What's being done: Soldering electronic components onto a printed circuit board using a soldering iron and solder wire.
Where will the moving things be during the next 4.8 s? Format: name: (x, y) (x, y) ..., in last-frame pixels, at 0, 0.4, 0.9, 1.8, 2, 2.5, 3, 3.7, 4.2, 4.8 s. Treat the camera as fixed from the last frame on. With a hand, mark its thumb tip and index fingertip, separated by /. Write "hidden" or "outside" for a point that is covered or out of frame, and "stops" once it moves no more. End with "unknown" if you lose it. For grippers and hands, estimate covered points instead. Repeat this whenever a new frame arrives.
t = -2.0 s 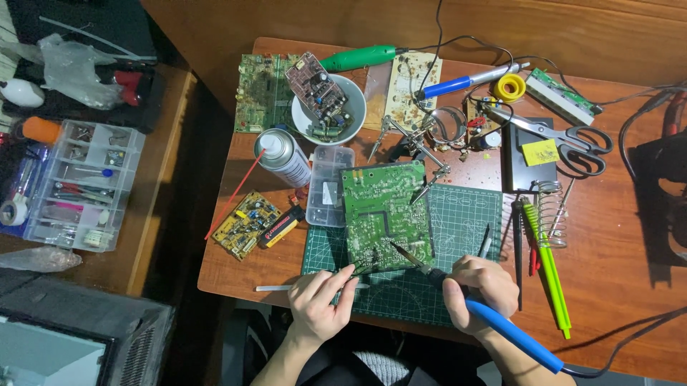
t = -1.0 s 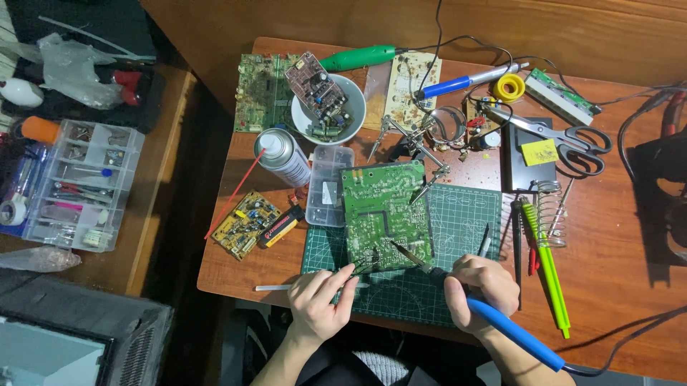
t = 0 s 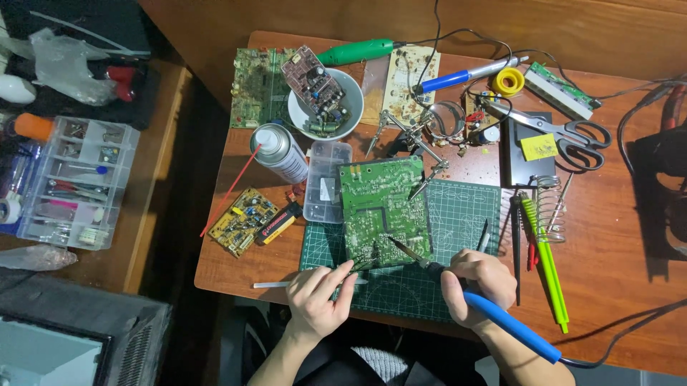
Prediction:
soldering iron with blue handle and black collar: (472, 298) (475, 301) (487, 305) (504, 304) (514, 312) (565, 316) (548, 309) (522, 299) (511, 292) (510, 293)
black tweezers: (352, 269) (352, 268) (352, 268) (371, 273) stops
left hand: (354, 273)/(352, 264) (355, 272)/(352, 264) (352, 272)/(350, 262) (375, 278)/(373, 266) stops
right hand: (447, 270)/(453, 282) (451, 272)/(458, 286) (470, 279)/(465, 280) (495, 283)/(488, 273) (515, 301)/(521, 280) (582, 318)/(577, 285) (553, 302)/(533, 268) (513, 279)/(503, 263) (491, 262)/(485, 259) (492, 264)/(485, 263)

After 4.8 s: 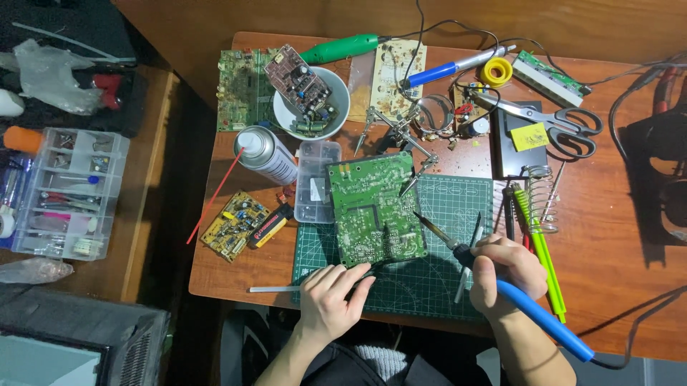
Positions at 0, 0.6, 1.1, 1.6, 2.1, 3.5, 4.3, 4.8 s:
soldering iron with blue handle and black collar: (502, 285) (504, 286) (497, 282) (497, 282) (495, 280) (487, 275) (499, 287) (488, 303)
black tweezers: (369, 272) (369, 273) (367, 273) (368, 275) (367, 276) (368, 274) (361, 266) (350, 266)
left hand: (372, 277)/(369, 267) (372, 276)/(370, 267) (370, 275)/(367, 266) (374, 278)/(369, 270) (374, 278)/(368, 271) (372, 278)/(370, 270) (360, 271)/(359, 262) (350, 272)/(351, 259)
right hand: (483, 257)/(477, 256) (486, 258)/(477, 256) (474, 254)/(470, 254) (476, 252)/(470, 254) (472, 251)/(469, 252) (459, 245)/(461, 251) (484, 259)/(480, 263) (460, 271)/(468, 290)

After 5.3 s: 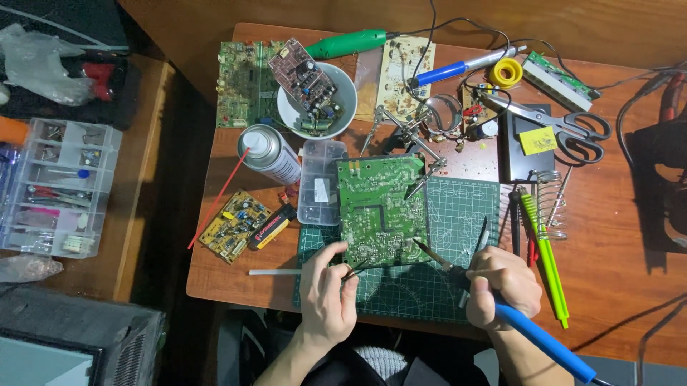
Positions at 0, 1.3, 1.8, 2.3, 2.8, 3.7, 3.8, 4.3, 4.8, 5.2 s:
soldering iron with blue handle and black collar: (502, 311) (533, 326) (509, 316) (513, 331) (509, 323) (502, 312) (501, 312) (500, 316) (484, 296) (482, 295)
black tweezers: (355, 272) (393, 290) (382, 280) (379, 283) (389, 284) (388, 286) (382, 284) (353, 255) (353, 243) (357, 242)
translucent glue stick: (295, 272) (289, 258) stops
left hand: (352, 279)/(348, 275) (395, 297)/(398, 277) (380, 290)/(383, 271) (379, 287)/(383, 273) (384, 283)/(387, 282) (376, 286)/(388, 284) (373, 288)/(380, 282) (347, 258)/(354, 251) (345, 248)/(351, 240) (347, 244)/(355, 236)
right hand: (478, 278)/(476, 286) (522, 316)/(524, 290) (492, 302)/(497, 284) (499, 312)/(498, 296) (492, 307)/(480, 292) (485, 288)/(478, 282) (483, 288)/(476, 281) (465, 289)/(462, 283) (457, 266)/(452, 273) (452, 264)/(454, 282)

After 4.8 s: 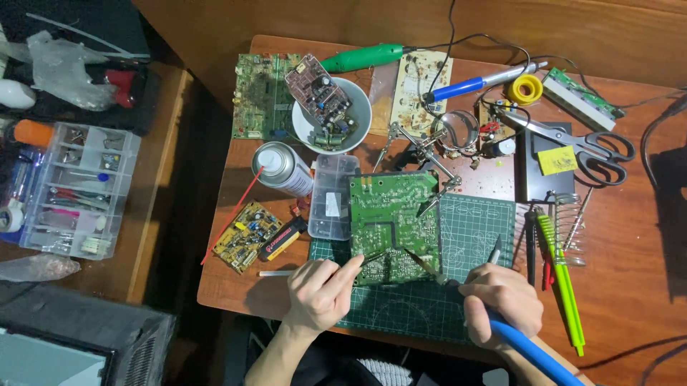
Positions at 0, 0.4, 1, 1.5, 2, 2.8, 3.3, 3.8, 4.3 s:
soldering iron with blue handle and black collar: (497, 326) (495, 325) (488, 326) (488, 327) (486, 325) (485, 323) (483, 323) (482, 325) (460, 332)
left hand: (354, 266)/(361, 258) (357, 263)/(365, 255) (344, 255)/(368, 252) (346, 256)/(368, 250) (347, 257)/(369, 251) (351, 257)/(369, 249) (358, 257)/(364, 247) stops
right hand: (469, 294)/(464, 299) (464, 292)/(466, 309) (461, 293)/(457, 304) (459, 295)/(458, 306) (458, 293)/(459, 305) (456, 291)/(455, 303) (452, 290)/(450, 298) (448, 295)/(448, 299) (434, 304)/(435, 309)

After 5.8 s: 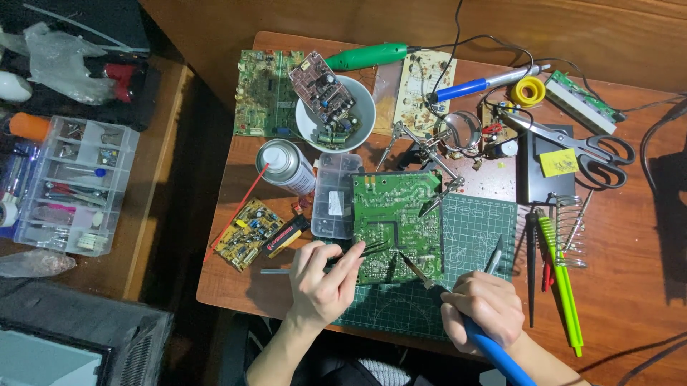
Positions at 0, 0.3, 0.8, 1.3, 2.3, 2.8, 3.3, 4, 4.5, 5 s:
soldering iron with blue handle and black collar: (472, 330) (472, 329) (475, 329) (480, 324) (487, 323) (491, 324) outside (605, 379) (571, 293) (563, 295)
black tweezers: (363, 251) (363, 251) (363, 250) (362, 250) (359, 252) (352, 250) (354, 255) (357, 253) (347, 260) (367, 297)
left hand: (357, 256)/(361, 244) (358, 256)/(361, 243) (357, 255)/(361, 243) (357, 255)/(361, 243) (355, 255)/(357, 243) (351, 257)/(351, 246) (355, 263)/(357, 251) (351, 266)/(359, 250) (348, 266)/(355, 251) (366, 301)/(367, 296)
right hand: (444, 302)/(445, 303) (442, 300)/(444, 303) (446, 296)/(445, 305) (452, 294)/(451, 302) (458, 295)/(455, 300) (452, 298)/(452, 295) (565, 378)/(553, 343) (561, 333)/(575, 322) (528, 296)/(575, 274) (479, 307)/(481, 307)

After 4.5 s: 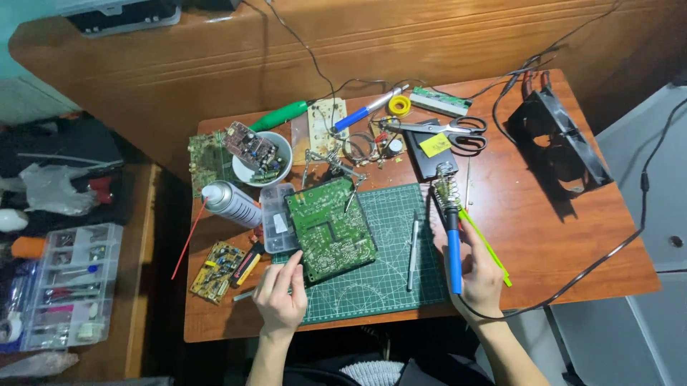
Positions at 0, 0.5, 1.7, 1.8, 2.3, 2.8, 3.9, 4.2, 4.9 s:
black tweezers: (297, 265) (325, 293) hidden hidden (289, 296) stops
translucent glue stick: (248, 294) (248, 294) (295, 296) (321, 297) (336, 289) (323, 297) (302, 316) stops
silver craft knife: (412, 253) (412, 253) (402, 252) (401, 249) (439, 257) (403, 291) (384, 313) (387, 314) (390, 316)
left hand: (296, 266)/(299, 254) (322, 294)/(323, 290) (291, 299)/(293, 296) (322, 298)/(319, 292) (337, 290)/(337, 286) (358, 282)/(353, 276) (359, 287)/(352, 299) stops
right hand: (445, 249)/(468, 219) (418, 273)/(421, 273) (408, 268)/(403, 245) (409, 266)/(402, 243) (444, 275)/(426, 259) (404, 302)/(397, 294) (376, 306)/(384, 311) (380, 310)/(386, 313) (384, 309)/(386, 313)

